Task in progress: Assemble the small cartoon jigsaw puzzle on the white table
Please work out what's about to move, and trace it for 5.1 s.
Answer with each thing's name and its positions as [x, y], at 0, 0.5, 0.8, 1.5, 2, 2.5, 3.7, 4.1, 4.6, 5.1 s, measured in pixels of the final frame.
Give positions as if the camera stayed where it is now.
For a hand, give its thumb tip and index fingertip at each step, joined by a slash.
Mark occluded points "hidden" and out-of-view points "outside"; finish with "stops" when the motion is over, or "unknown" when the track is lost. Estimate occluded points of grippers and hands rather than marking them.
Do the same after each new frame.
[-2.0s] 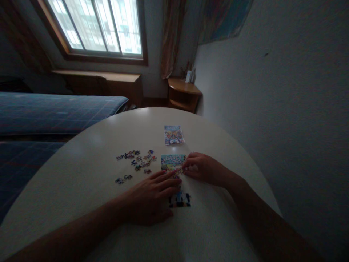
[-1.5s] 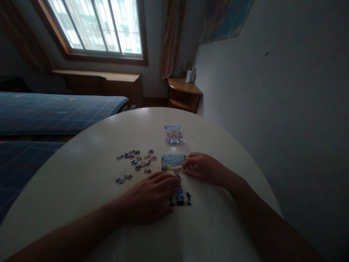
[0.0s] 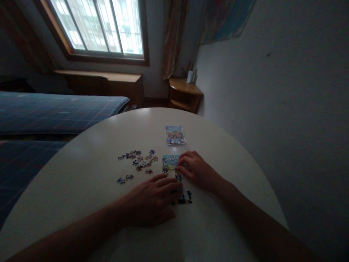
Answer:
left hand: [176, 216]/[185, 196] [175, 214]/[185, 193] [175, 214]/[186, 193] [175, 213]/[184, 193] [172, 212]/[182, 182] [172, 212]/[182, 182] stops
right hand: [178, 168]/[178, 168] [177, 168]/[176, 167] [177, 167]/[176, 167] [176, 168]/[176, 168] [185, 172]/[185, 168] [183, 173]/[181, 170] [188, 177]/[189, 173] [186, 175]/[186, 174] [186, 170]/[185, 169] [185, 171]/[184, 168]

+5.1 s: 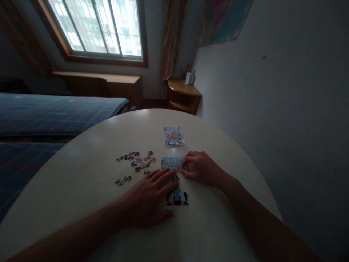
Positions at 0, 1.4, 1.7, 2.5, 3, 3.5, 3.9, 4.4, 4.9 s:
left hand: [169, 214]/[180, 186] [170, 212]/[181, 186] [170, 211]/[180, 186] [171, 208]/[180, 184] [170, 209]/[181, 183] [170, 209]/[182, 183] [141, 159]/[141, 154] [146, 161]/[148, 152] [151, 163]/[153, 163]
right hand: [184, 172]/[183, 169] [185, 167]/[182, 156] [185, 167]/[182, 156] [184, 167]/[183, 155] [196, 159]/[192, 151] [194, 157]/[191, 155] [195, 156]/[196, 155] stops

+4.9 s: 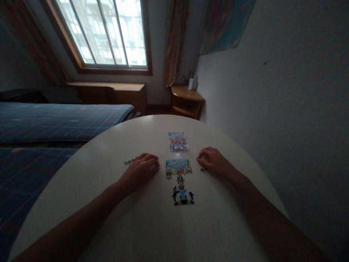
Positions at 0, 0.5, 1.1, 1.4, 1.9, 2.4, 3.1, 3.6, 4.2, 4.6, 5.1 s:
pink-orange jigsaw piece: [158, 165] [158, 166] [164, 171] [168, 172] [172, 176] [173, 176] [174, 176] [178, 175] [172, 178] [175, 177] [176, 178]
left hand: [157, 167]/[158, 167] [156, 169]/[157, 169] [162, 168]/[163, 169] [167, 170]/[166, 173] [167, 178]/[169, 176] [168, 183]/[173, 181] [168, 182]/[172, 183] [167, 181]/[171, 183] [167, 179]/[171, 182] [168, 186]/[176, 183] [170, 193]/[179, 184]
right hand: [199, 160]/[199, 159] [199, 160]/[199, 159] [193, 161]/[193, 160] [172, 182]/[172, 170] [177, 182]/[176, 175] [177, 184]/[175, 178] [179, 183]/[177, 176] [180, 179]/[180, 173] [175, 181]/[174, 176] [181, 181]/[178, 176] [181, 183]/[179, 178]

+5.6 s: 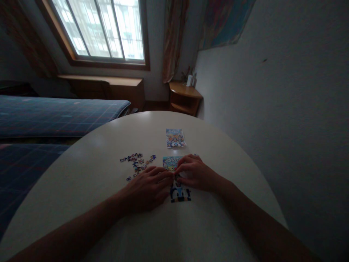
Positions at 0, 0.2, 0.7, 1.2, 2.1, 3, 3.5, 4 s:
left hand: [167, 191]/[175, 182] [167, 190]/[174, 184] [166, 186]/[172, 182] [160, 177]/[165, 178] [165, 198]/[177, 181] [168, 202]/[180, 184] stops
right hand: [178, 181]/[175, 175] [178, 181]/[175, 176] [179, 180]/[176, 175] [185, 170]/[183, 166] [184, 175]/[183, 170] [182, 178]/[181, 177] [182, 174]/[181, 176] [182, 175]/[180, 176]

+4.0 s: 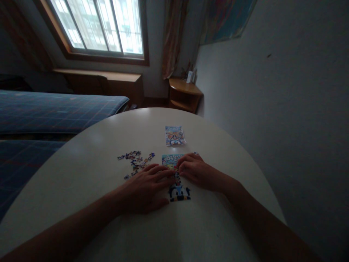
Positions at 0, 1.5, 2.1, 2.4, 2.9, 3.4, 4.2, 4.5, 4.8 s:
left hand: [166, 201]/[179, 182] [166, 201]/[179, 182] [166, 202]/[178, 182] [166, 201]/[179, 182] [166, 200]/[179, 182] [165, 201]/[180, 180] [165, 193]/[173, 184] stops
right hand: [181, 173]/[180, 174] [187, 179]/[188, 182] [185, 181]/[180, 176] [183, 177]/[183, 175] [179, 176]/[177, 175] [179, 177]/[178, 176] [178, 177]/[177, 177] stops

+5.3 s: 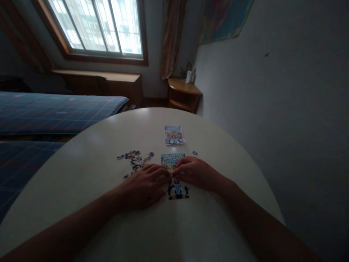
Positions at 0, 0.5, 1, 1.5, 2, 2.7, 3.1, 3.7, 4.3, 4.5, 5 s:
left hand: [163, 191]/[173, 182] [163, 190]/[173, 182] [163, 191]/[173, 182] [164, 189]/[173, 182] [163, 189]/[174, 182] [163, 190]/[176, 182] [166, 201]/[178, 193] [167, 200]/[178, 192] [163, 193]/[171, 190] [162, 190]/[170, 187] [143, 168]/[147, 159]
right hand: [177, 177]/[173, 176] [177, 177]/[174, 177] [178, 179]/[173, 177] [177, 179]/[173, 177] [179, 178]/[173, 177] [181, 178]/[179, 180] [181, 179]/[178, 179] [179, 179]/[175, 179] [183, 178]/[179, 179] [186, 168]/[182, 168] [199, 156]/[195, 156]

